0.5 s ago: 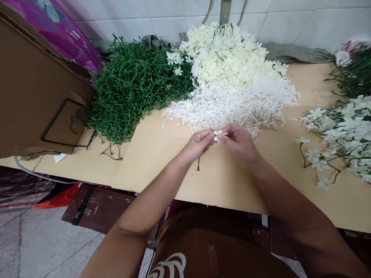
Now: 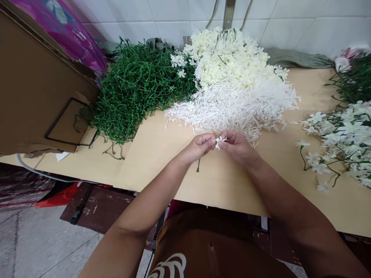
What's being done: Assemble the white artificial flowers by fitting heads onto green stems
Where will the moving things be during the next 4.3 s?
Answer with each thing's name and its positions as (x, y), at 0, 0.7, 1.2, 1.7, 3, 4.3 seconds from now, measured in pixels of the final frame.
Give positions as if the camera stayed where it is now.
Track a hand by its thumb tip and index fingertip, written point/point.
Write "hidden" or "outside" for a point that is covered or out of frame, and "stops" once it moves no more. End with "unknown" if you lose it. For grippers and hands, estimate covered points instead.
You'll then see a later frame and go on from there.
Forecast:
green plastic stem: (199, 164) (198, 164) (198, 164) (200, 159) (197, 164) (209, 157)
white flower head: (219, 142) (218, 143) (217, 144) (220, 139) (218, 142) (229, 163)
left hand: (220, 140)/(211, 148) (220, 140)/(212, 149) (220, 139)/(211, 148) (218, 135)/(212, 146) (220, 137)/(212, 147) (206, 125)/(207, 137)
right hand: (218, 145)/(222, 143) (217, 145)/(221, 144) (213, 148)/(220, 145) (221, 139)/(220, 139) (216, 144)/(220, 142) (219, 123)/(219, 125)

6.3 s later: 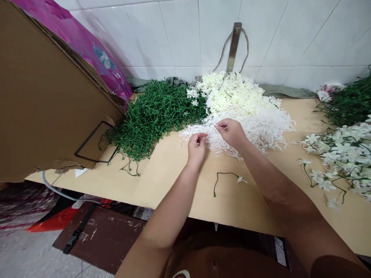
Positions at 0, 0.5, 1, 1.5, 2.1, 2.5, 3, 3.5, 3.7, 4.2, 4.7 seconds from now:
white flower head: (216, 127) (221, 140) (218, 141) (215, 143) (218, 145) (216, 145) (218, 145) (222, 143) (222, 143) (219, 144) (225, 151)
left hand: (205, 138)/(206, 137) (223, 143)/(217, 143) (223, 141)/(217, 146) (217, 139)/(212, 143) (219, 143)/(216, 143) (218, 141)/(213, 143) (217, 144)/(216, 146) (220, 142)/(217, 142) (222, 143)/(217, 143) (219, 143)/(215, 144) (211, 192)/(218, 196)
right hand: (217, 127)/(215, 129) (223, 140)/(220, 141) (222, 140)/(216, 141) (221, 141)/(217, 141) (222, 145)/(222, 149) (221, 143)/(219, 145) (222, 143)/(220, 146) (222, 141)/(226, 144) (222, 143)/(226, 145) (220, 146)/(221, 146) (222, 149)/(223, 147)

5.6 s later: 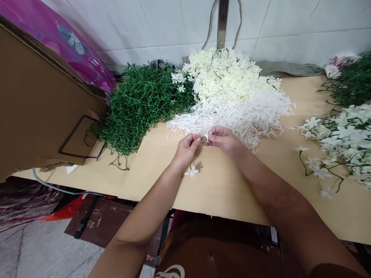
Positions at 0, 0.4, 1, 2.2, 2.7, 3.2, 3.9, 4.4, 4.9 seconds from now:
green plastic stem: (191, 164) (191, 163) (191, 162) (190, 162) (189, 164) (198, 149) (198, 150) (198, 149) (208, 141)
white flower head: (206, 138) (206, 139) (203, 140) (204, 140) (203, 140) (204, 144) (201, 144) (203, 141) (218, 140)
left hand: (206, 139)/(201, 142) (206, 139)/(200, 143) (204, 139)/(198, 143) (204, 137)/(202, 141) (205, 138)/(201, 147) (205, 137)/(198, 149) (205, 136)/(198, 148) (204, 136)/(200, 148) (203, 136)/(201, 147)
right hand: (209, 138)/(211, 137) (205, 140)/(211, 140) (202, 142)/(209, 142) (204, 141)/(208, 141) (203, 139)/(208, 141) (201, 146)/(207, 144) (196, 148)/(205, 144) (200, 144)/(206, 142) (217, 139)/(222, 139)

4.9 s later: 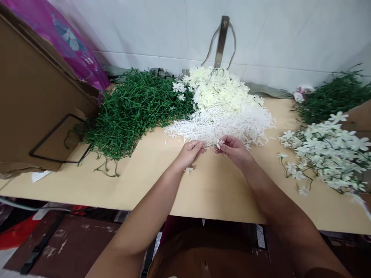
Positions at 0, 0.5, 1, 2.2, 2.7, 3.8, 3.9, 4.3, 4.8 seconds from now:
white flower head: (219, 145) outside hidden hidden hidden hidden hidden hidden hidden
white flower head: hidden hidden hidden (216, 123) (204, 140) (206, 140) (206, 140) (204, 140) (202, 140)
right hand: (219, 144)/(221, 144) outside (273, 112)/(270, 113) (211, 125)/(213, 123) (201, 143)/(206, 141) (206, 138)/(210, 142) (204, 138)/(210, 142) stops

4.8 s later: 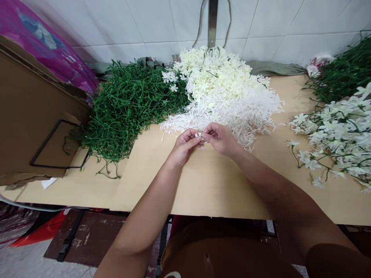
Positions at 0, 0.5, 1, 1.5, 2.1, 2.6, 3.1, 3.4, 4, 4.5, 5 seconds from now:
white flower head: (199, 135) (198, 134) (192, 131) (199, 135) (201, 136) (202, 135) (203, 136) (200, 137) (200, 136) (196, 143) (195, 141)
left hand: (202, 138)/(198, 137) (203, 137)/(196, 137) (197, 130)/(189, 131) (200, 133)/(195, 133) (200, 136)/(199, 133) (202, 137)/(201, 130) (203, 137)/(200, 136) (202, 137)/(198, 137) (200, 138)/(196, 139) (176, 109)/(178, 110) (168, 91)/(169, 94)
right hand: (201, 135)/(206, 137) (202, 135)/(205, 137) (201, 150)/(202, 146) (204, 140)/(203, 142) (205, 138)/(204, 137) (206, 138)/(201, 132) (203, 135)/(205, 135) (199, 137)/(204, 135) (199, 138)/(203, 138) (196, 146)/(199, 146) (194, 145)/(198, 145)

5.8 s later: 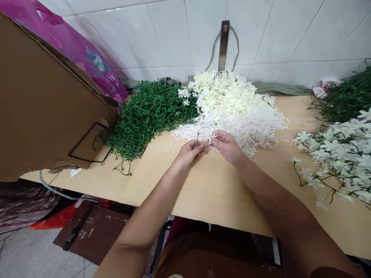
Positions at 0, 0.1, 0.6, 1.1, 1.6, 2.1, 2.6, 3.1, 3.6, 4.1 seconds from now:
white flower head: (211, 140) (210, 140) (210, 142) (205, 146) (204, 148) (204, 148) (204, 150) (203, 148) (203, 147) (204, 143)
green plastic stem: (198, 137) (199, 137) (199, 159) (193, 165) (193, 165) (193, 166) (194, 167) (194, 165) (194, 164) (193, 162)
left hand: (208, 144)/(203, 147) (207, 140)/(203, 145) (201, 143)/(201, 151) (202, 147)/(197, 155) (203, 148)/(198, 154) (204, 149)/(198, 155) (205, 149)/(199, 156) (205, 148)/(200, 154) (205, 146)/(202, 153) (206, 144)/(202, 147)
right hand: (210, 140)/(212, 139) (209, 141)/(211, 140) (208, 143)/(211, 142) (203, 147)/(207, 147) (201, 152)/(208, 148) (201, 151)/(207, 150) (201, 154)/(208, 151) (202, 153)/(205, 150) (202, 150)/(206, 150) (204, 146)/(207, 145)

